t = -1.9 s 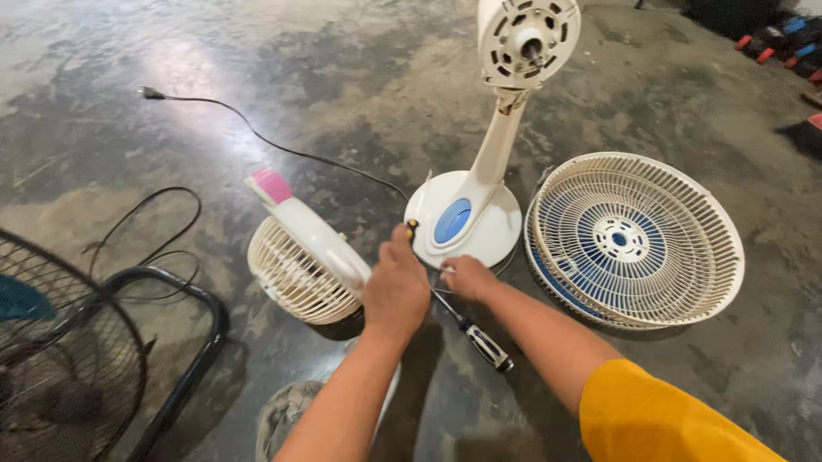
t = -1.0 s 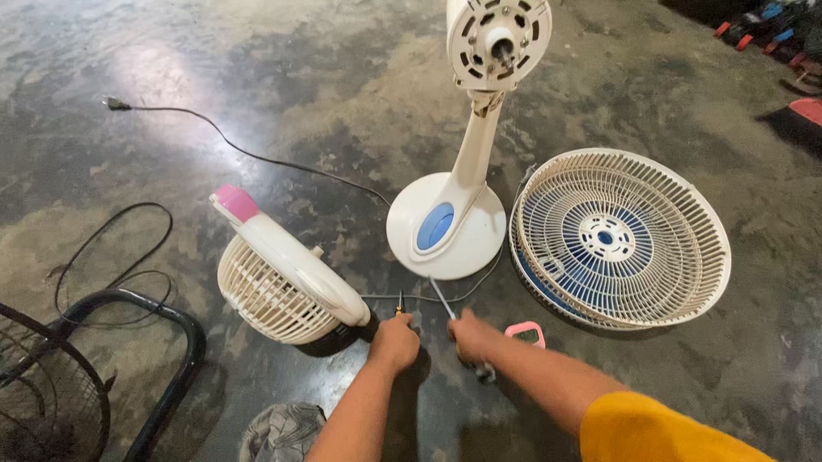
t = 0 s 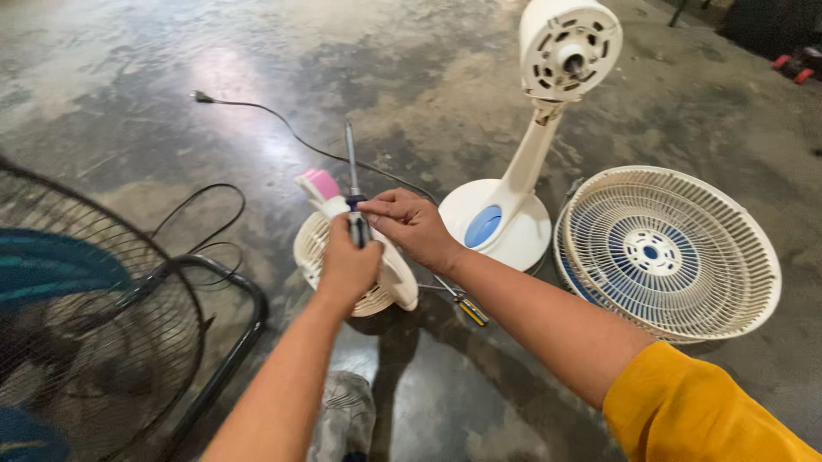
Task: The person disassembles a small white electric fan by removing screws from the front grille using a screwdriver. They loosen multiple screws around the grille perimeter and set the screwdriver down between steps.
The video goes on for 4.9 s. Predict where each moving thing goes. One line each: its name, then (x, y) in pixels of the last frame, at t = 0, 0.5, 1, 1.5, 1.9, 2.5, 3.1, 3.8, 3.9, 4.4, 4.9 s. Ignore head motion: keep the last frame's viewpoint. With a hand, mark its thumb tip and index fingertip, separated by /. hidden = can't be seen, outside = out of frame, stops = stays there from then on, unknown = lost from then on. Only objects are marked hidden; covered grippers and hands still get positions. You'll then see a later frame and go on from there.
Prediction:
small white fan with pink bow: (349, 257) (356, 252) (358, 257) (358, 268) (347, 262) (371, 257) (375, 250) (379, 245) stops
screwdriver with blue and white handle: (356, 216) (274, 265) (283, 286) (296, 278) (286, 261) (340, 254) (333, 261) (328, 251) (332, 249) (337, 248) (332, 237)
left hand: (374, 243)/(357, 216) (285, 291)/(264, 267) (290, 316)/(274, 286) (299, 305)/(288, 275) (306, 279)/(285, 263) (359, 268)/(332, 250) (341, 294)/(322, 266) (326, 268)/(322, 239) (330, 267)/(325, 238) (337, 265)/(327, 235) (323, 255)/(315, 235)
right hand: (375, 220)/(363, 208) (337, 238)/(353, 197) (342, 228)/(368, 207) (350, 245)/(368, 220) (366, 239)/(373, 215) (399, 235)/(400, 214) (400, 217)/(419, 163) (404, 215)/(424, 159) stops

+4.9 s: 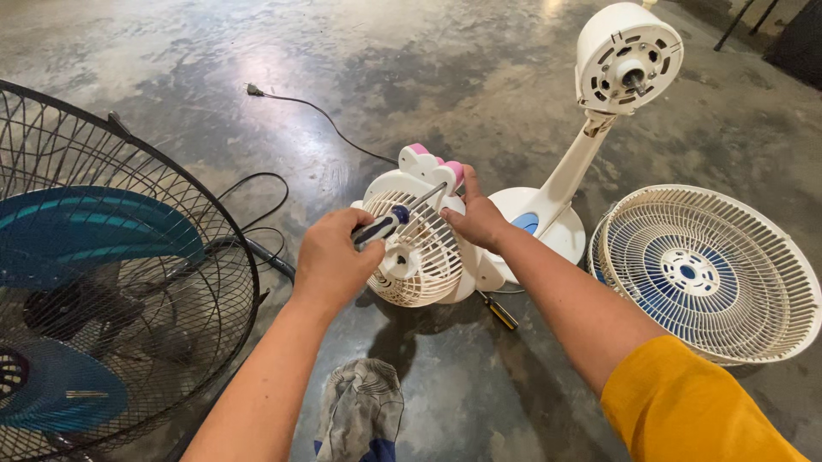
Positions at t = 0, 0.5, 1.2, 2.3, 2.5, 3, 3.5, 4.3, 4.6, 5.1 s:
screwdriver with blue and white handle: (384, 225) (384, 226) (382, 225) (382, 221) (381, 217) (381, 221) (367, 213) (357, 213) stops
left hand: (376, 241)/(369, 222) (378, 246)/(366, 220) (364, 230)/(362, 226) (374, 243)/(358, 222) (371, 236)/(362, 209) (363, 217)/(367, 227) (355, 231)/(344, 208) (346, 234)/(326, 202) (334, 214)/(323, 213) (344, 225)/(323, 206)

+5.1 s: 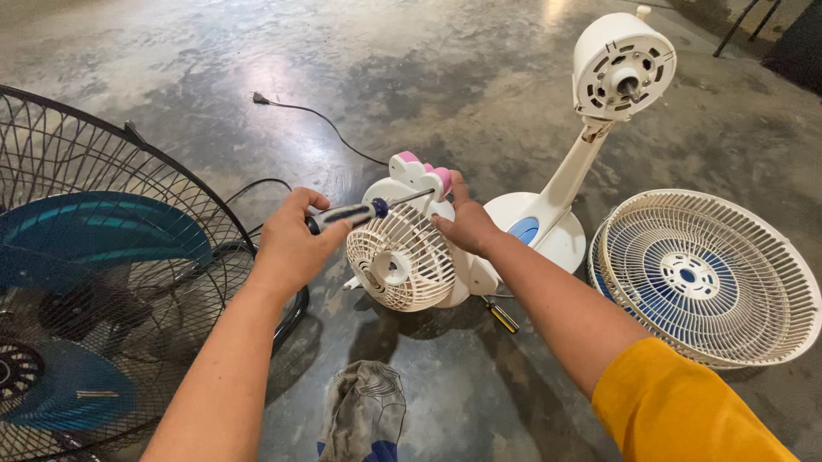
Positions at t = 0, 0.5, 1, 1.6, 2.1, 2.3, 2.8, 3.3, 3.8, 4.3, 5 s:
screwdriver with blue and white handle: (358, 214) (363, 218) (367, 223) (365, 226) (352, 222) (349, 214) (372, 220) (381, 224) (372, 229) (379, 231) (387, 240)
left hand: (344, 228)/(324, 210) (356, 236)/(328, 209) (358, 246)/(329, 209) (359, 250)/(338, 222) (360, 251)/(343, 243) (371, 234)/(350, 237) (403, 241)/(374, 231) (405, 252)/(376, 228) (396, 256)/(365, 232) (403, 258)/(370, 238) (404, 265)/(381, 250)
right hand: (436, 221)/(459, 169) (435, 220)/(460, 169) (437, 220)/(462, 168) (436, 220)/(459, 169) (435, 222)/(456, 169) (431, 230)/(448, 178) (426, 245)/(445, 191) (437, 234)/(424, 186) (434, 233)/(420, 200) (433, 232)/(427, 199) (431, 230)/(441, 201)

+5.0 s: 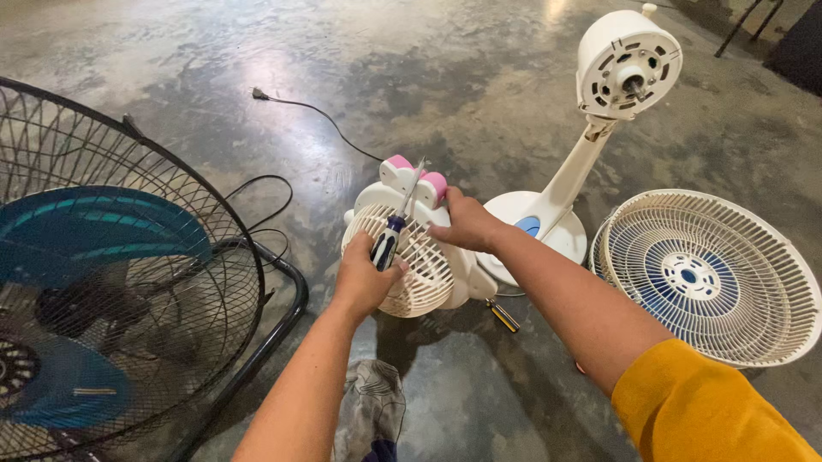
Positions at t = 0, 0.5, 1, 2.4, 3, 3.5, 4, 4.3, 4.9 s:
small white fan with pink bow: (407, 252) (426, 240) (426, 243) (419, 242) stops
screwdriver with blue and white handle: (388, 240) (385, 235) (409, 230) (396, 219) (390, 215) (391, 213) (384, 214) (377, 217) (373, 218)
left hand: (405, 265)/(382, 250) (387, 250)/(377, 228) (411, 245)/(403, 221) (395, 235)/(366, 210) (380, 220)/(362, 207) (380, 229)/(370, 209) (369, 236)/(355, 203) (372, 235)/(349, 224) (357, 240)/(346, 215)
right hand: (432, 229)/(442, 200) (463, 214)/(467, 203) (459, 218)/(464, 204) (451, 219)/(456, 201) (445, 219)/(453, 204) stops

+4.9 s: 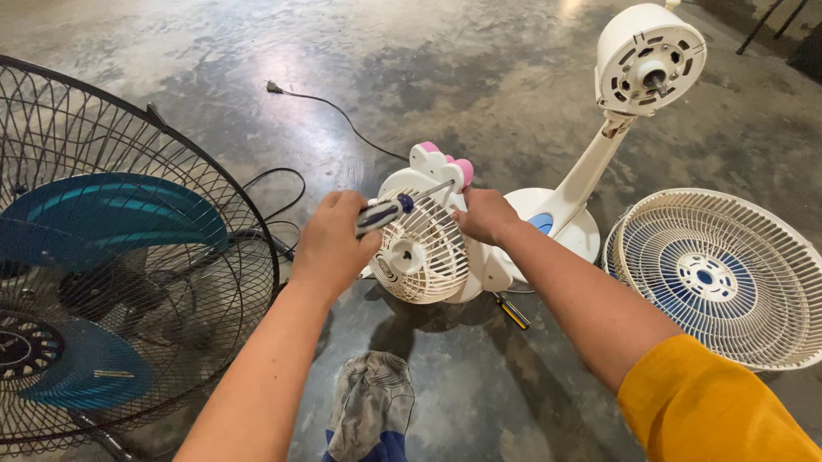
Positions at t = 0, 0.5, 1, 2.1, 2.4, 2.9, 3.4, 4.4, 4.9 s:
screwdriver with blue and white handle: (388, 210) (393, 213) (389, 201) (376, 205) (377, 198) (366, 203) (365, 208) (371, 219) (366, 214)
left hand: (371, 233)/(360, 208) (378, 214)/(373, 215) (379, 217)/(374, 193) (371, 220)/(344, 188) (366, 200)/(337, 190) (366, 222)/(332, 190) (353, 213)/(337, 201) (369, 223)/(347, 218) (364, 223)/(352, 228)
right hand: (454, 214)/(465, 201) (451, 215)/(463, 202) (448, 215)/(462, 205) (446, 214)/(460, 203) (445, 215)/(458, 202) (443, 216)/(456, 202) (438, 215)/(451, 200) stops

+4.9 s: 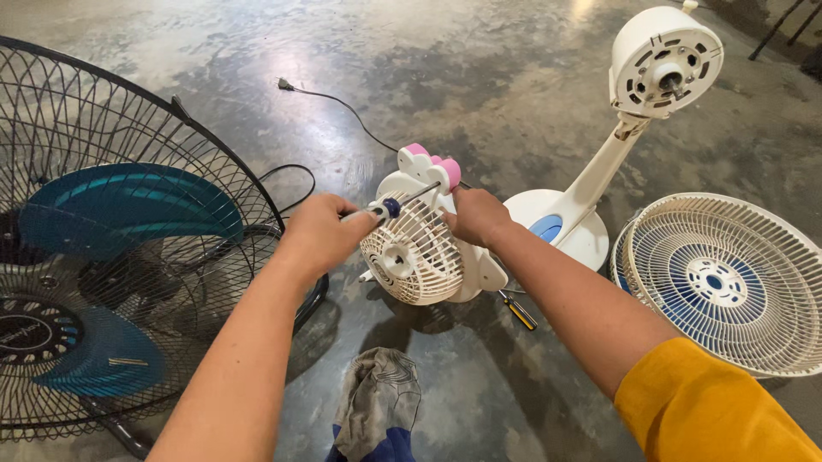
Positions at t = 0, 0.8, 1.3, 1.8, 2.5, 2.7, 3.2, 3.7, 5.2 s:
screwdriver with blue and white handle: (376, 213) (384, 218) (392, 216) (399, 218) (395, 218) (394, 214) (389, 219) (390, 217) (395, 207)
left hand: (374, 221)/(362, 226) (377, 219)/(370, 227) (386, 235)/(375, 215) (394, 234)/(382, 213) (397, 232)/(375, 211) (385, 233)/(374, 208) (379, 225)/(372, 227) (382, 222)/(378, 228) (379, 227)/(376, 201)
right hand: (443, 217)/(457, 204) (451, 216)/(459, 197) stops

